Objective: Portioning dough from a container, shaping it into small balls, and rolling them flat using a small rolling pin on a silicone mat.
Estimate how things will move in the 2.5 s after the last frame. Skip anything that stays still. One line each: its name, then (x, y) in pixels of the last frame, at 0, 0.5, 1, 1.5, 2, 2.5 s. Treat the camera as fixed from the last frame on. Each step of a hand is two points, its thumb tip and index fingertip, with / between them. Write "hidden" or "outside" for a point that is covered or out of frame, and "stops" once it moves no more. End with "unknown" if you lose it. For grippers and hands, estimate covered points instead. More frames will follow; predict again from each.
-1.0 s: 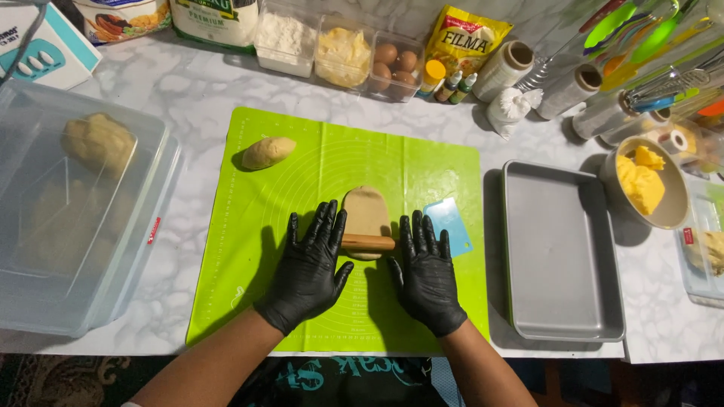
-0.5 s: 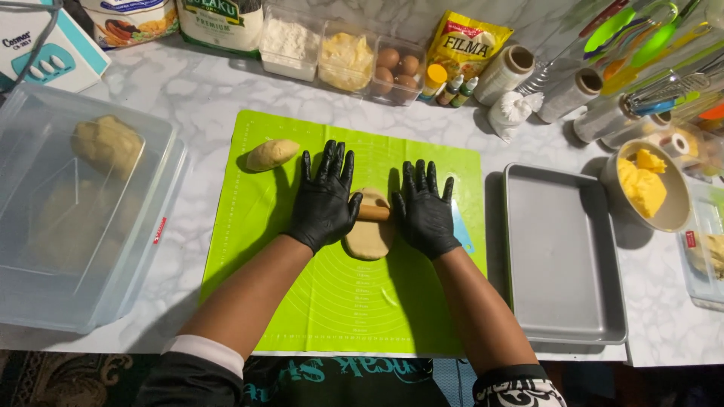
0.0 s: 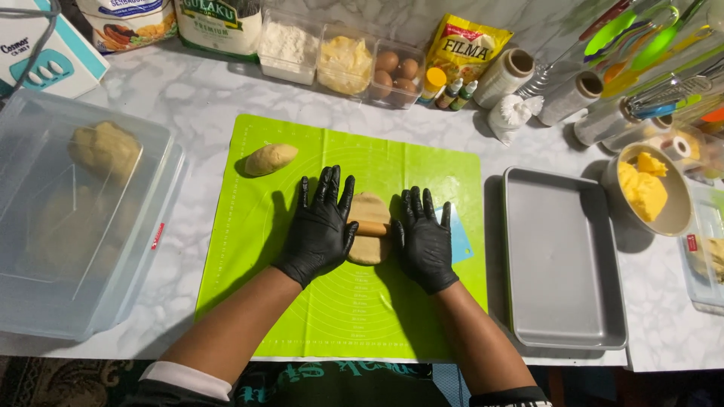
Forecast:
small wooden rolling pin: (370, 228) (371, 240) (373, 262) (369, 240) (368, 211) (365, 236)
left hand: (355, 223)/(353, 176) (347, 252)/(354, 203) (340, 301)/(345, 250) (347, 254)/(349, 201) (354, 189)/(351, 149) (345, 243)/(345, 198)
right hand: (394, 223)/(401, 194) (394, 248)/(404, 212) (386, 298)/(399, 251) (378, 253)/(400, 210) (385, 190)/(405, 155) (389, 244)/(393, 211)

